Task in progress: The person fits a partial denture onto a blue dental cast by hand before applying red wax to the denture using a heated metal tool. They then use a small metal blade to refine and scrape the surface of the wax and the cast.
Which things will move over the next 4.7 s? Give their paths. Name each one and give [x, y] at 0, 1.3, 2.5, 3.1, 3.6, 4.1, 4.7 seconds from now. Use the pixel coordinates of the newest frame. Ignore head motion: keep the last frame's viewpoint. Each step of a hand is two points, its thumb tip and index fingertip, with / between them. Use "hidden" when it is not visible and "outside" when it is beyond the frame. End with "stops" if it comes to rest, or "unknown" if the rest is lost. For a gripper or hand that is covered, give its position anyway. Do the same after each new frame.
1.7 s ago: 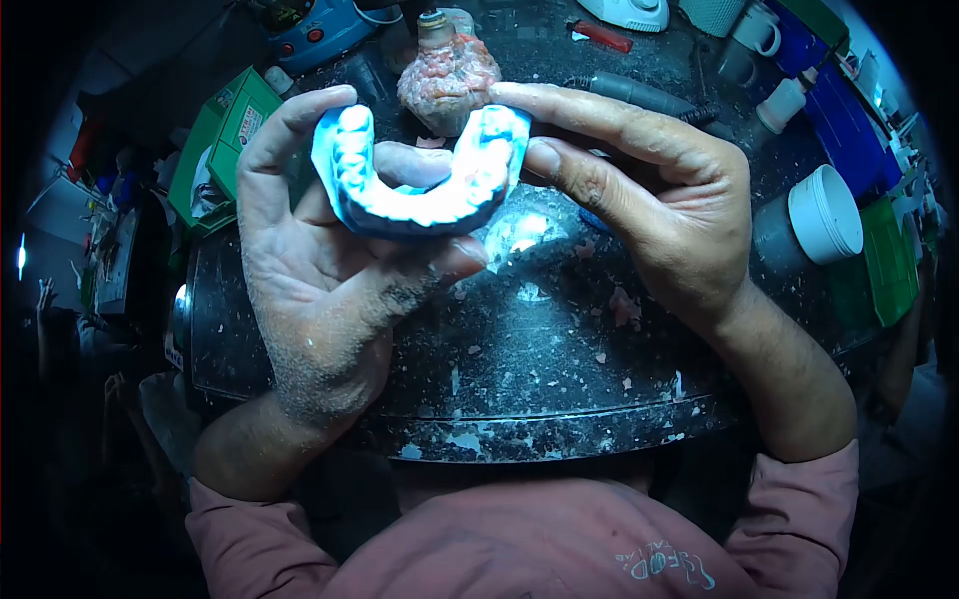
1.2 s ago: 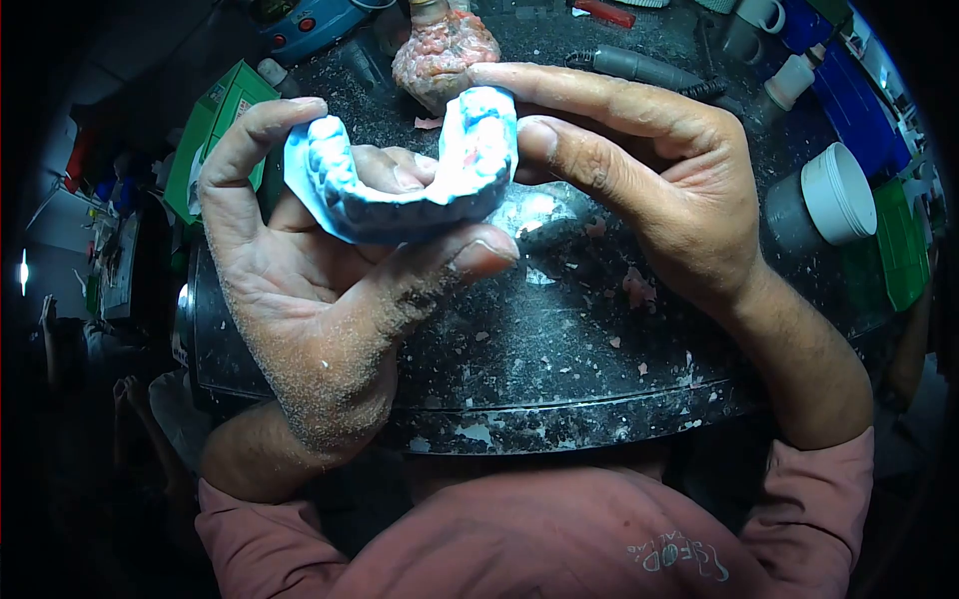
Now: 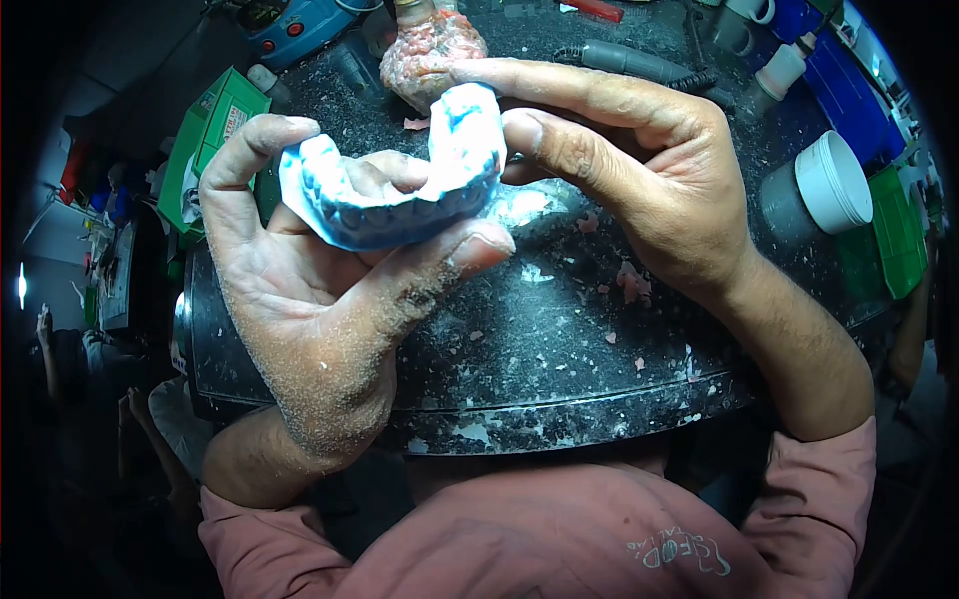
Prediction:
blue dental cast with partial denture: [397, 202] [413, 240] [448, 243] [287, 173] [257, 168] [242, 175] [322, 69]
wax knife with wooden handle: hidden hidden hidden [611, 134] outside outside outside
left hand: [466, 257]/[313, 113] [354, 147]/[487, 161] [516, 283]/[456, 136] [229, 128]/[364, 110] [197, 138]/[325, 95] [141, 152]/[309, 73] [340, 113]/[305, 64]
right hand: [534, 142]/[482, 76] [525, 174]/[481, 99] [507, 201]/[496, 163] [626, 137]/[688, 137] outside outside outside

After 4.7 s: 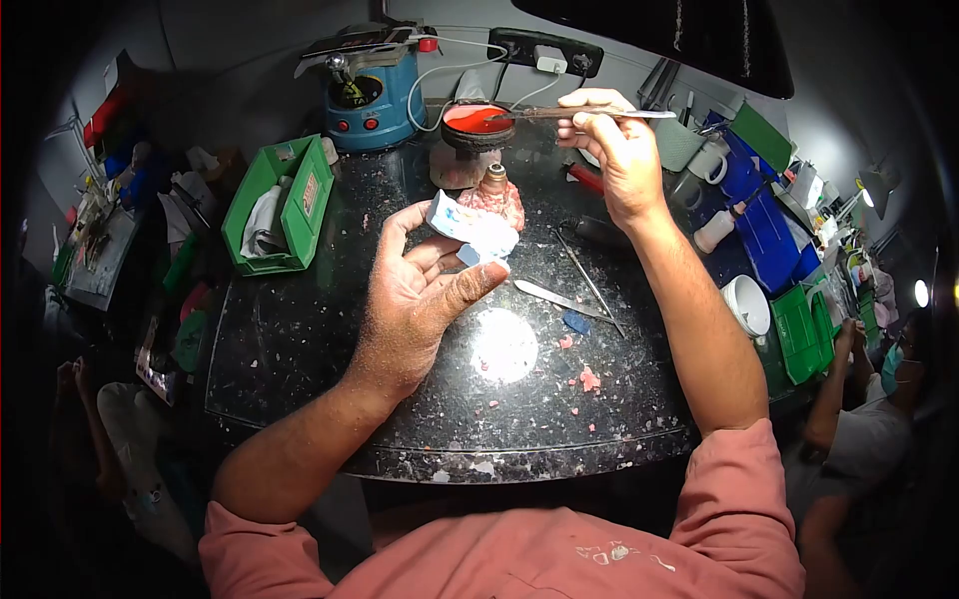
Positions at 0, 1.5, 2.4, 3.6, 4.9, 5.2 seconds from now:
blue dental cast with partial denture: [474, 229] [449, 294] [440, 298] [442, 290] [431, 274] [433, 274]
wax knife with wooden handle: [578, 112] [583, 156] hidden hidden [548, 201] [550, 201]
left hand: [498, 271]/[445, 207] [396, 230]/[483, 261] [391, 236]/[469, 274] [387, 234]/[462, 275] [368, 216]/[441, 260] [374, 215]/[443, 263]
right hand: [583, 114]/[569, 101] [600, 155]/[580, 145] unknown

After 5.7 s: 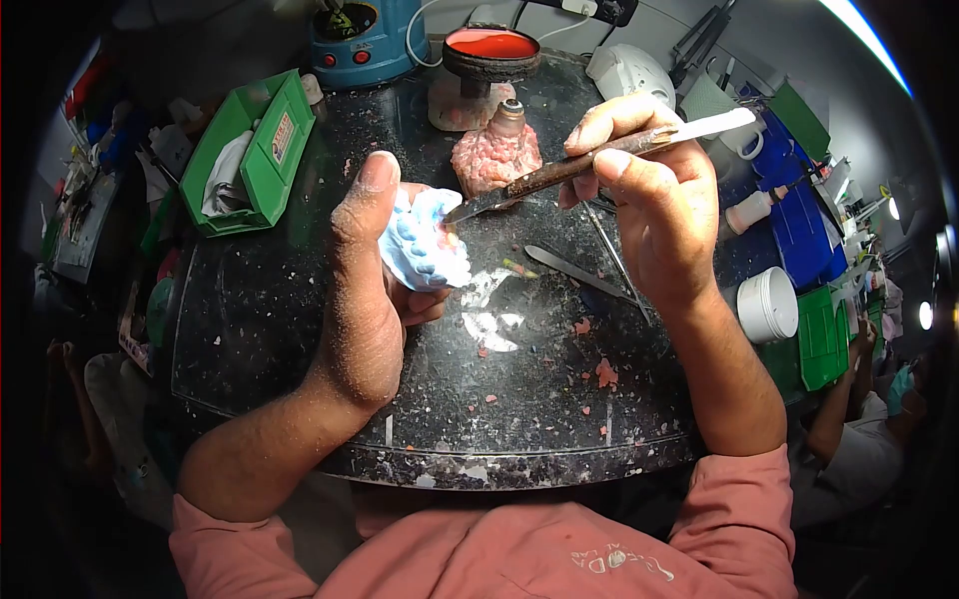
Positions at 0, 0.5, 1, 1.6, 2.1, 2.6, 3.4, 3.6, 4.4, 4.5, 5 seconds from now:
blue dental cast with partial denture: [424, 244] [423, 243] [407, 254] [485, 361] [493, 339] [490, 347] [505, 350] [498, 359] [477, 358] [479, 360] [482, 368]
wax knife with wooden handle: [599, 157] [601, 158] [669, 138] [634, 182] [599, 225] stops
left hand: [347, 156]/[439, 212] [347, 156]/[440, 208] [314, 168]/[445, 217] [407, 264]/[510, 280] [385, 274]/[510, 274] [375, 228]/[516, 274] [459, 288]/[509, 288] [540, 314]/[507, 276] [358, 224]/[502, 286] [366, 230]/[506, 295] [361, 237]/[507, 298]
right hand: [608, 162]/[584, 141] [610, 164]/[589, 146] [673, 103]/[648, 136] [592, 289]/[595, 270] [604, 265]/[601, 287] [561, 323]/[559, 280] [546, 333]/[552, 296] [542, 328]/[552, 295] [544, 348]/[560, 326] [539, 357]/[550, 333] [534, 357]/[540, 337]

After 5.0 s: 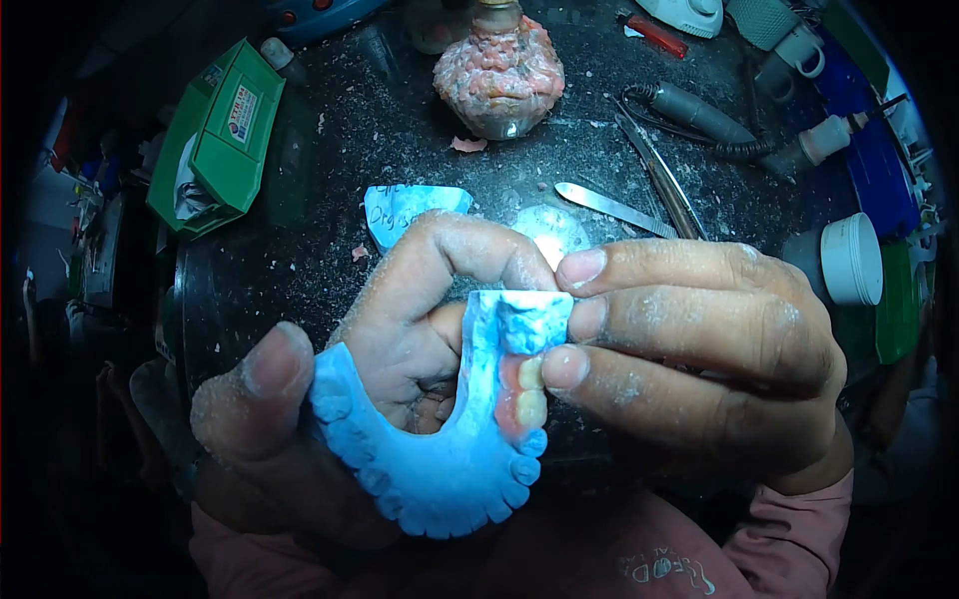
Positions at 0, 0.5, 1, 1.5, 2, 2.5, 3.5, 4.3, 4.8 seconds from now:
blue dental cast with partial denture: [450, 442] [456, 438] [430, 386] [428, 353] [434, 397] [433, 432] [443, 423] [434, 428] [428, 435]
left hand: [178, 276]/[510, 288] [202, 280]/[516, 291] [296, 197]/[522, 236] [305, 197]/[535, 229] [117, 504]/[435, 126] [149, 593]/[350, 145] [156, 562]/[370, 163] [132, 525]/[410, 162] [133, 553]/[409, 155]
right hand: [560, 381]/[561, 370] [544, 394]/[559, 362] [597, 338]/[579, 307] [617, 320]/[576, 271] [510, 573]/[501, 223] [514, 529]/[486, 333] [565, 526]/[512, 306] unknown

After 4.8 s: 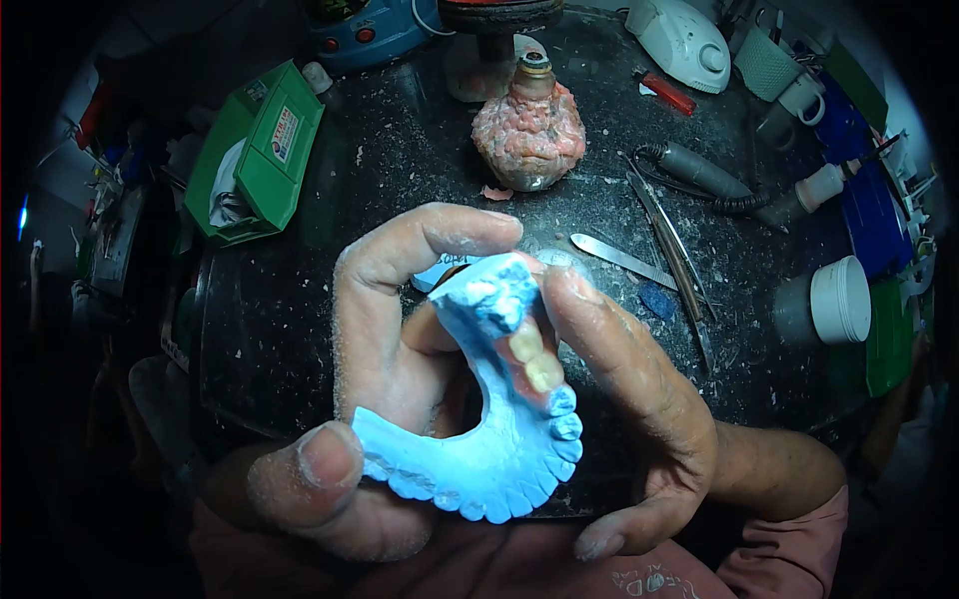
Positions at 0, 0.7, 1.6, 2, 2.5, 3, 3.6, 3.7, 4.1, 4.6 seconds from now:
blue dental cast with partial denture: [491, 419] [490, 434] [450, 388] [464, 397] [465, 334] [475, 331] [516, 300] [517, 299] [507, 311] [467, 335]
left hand: [315, 486]/[470, 211] [276, 401]/[458, 230] [302, 208]/[544, 274] [454, 379]/[394, 196] [497, 342]/[590, 329] [504, 332]/[597, 311] [398, 221]/[565, 245] [396, 225]/[543, 234] [432, 213]/[586, 245] [338, 204]/[596, 262]
right hand: [573, 586]/[540, 288] [573, 564]/[546, 309] [585, 411]/[616, 301] [543, 443]/[583, 366] [536, 409]/[604, 354] [583, 422]/[601, 330] [595, 383]/[605, 301] [585, 391]/[605, 310] [568, 497]/[599, 406] [655, 261]/[695, 276]

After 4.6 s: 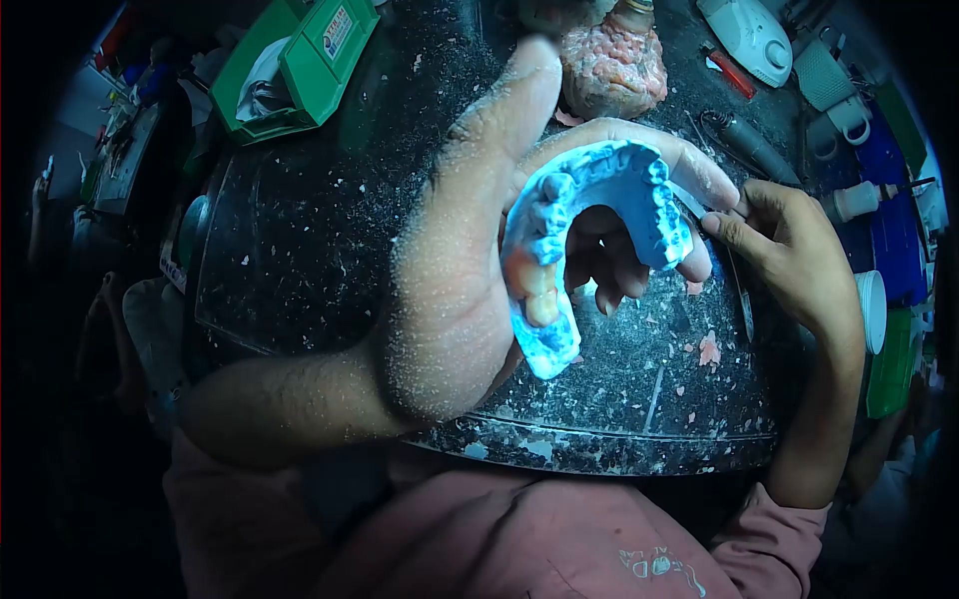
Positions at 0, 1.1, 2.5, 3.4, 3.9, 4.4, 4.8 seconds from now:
blue dental cast with partial denture: [577, 225] [584, 199] [634, 138] [613, 116] [612, 113] stops
wax knife with wooden handle: [728, 228] [871, 78] hidden [785, 6] [783, 3] [791, 21] [806, 31]
left hand: [463, 36]/[707, 182] [520, 114]/[662, 194] [678, 230]/[629, 70] [649, 211]/[593, 48] [653, 213]/[603, 46] [664, 210]/[603, 45] [668, 209]/[609, 46]

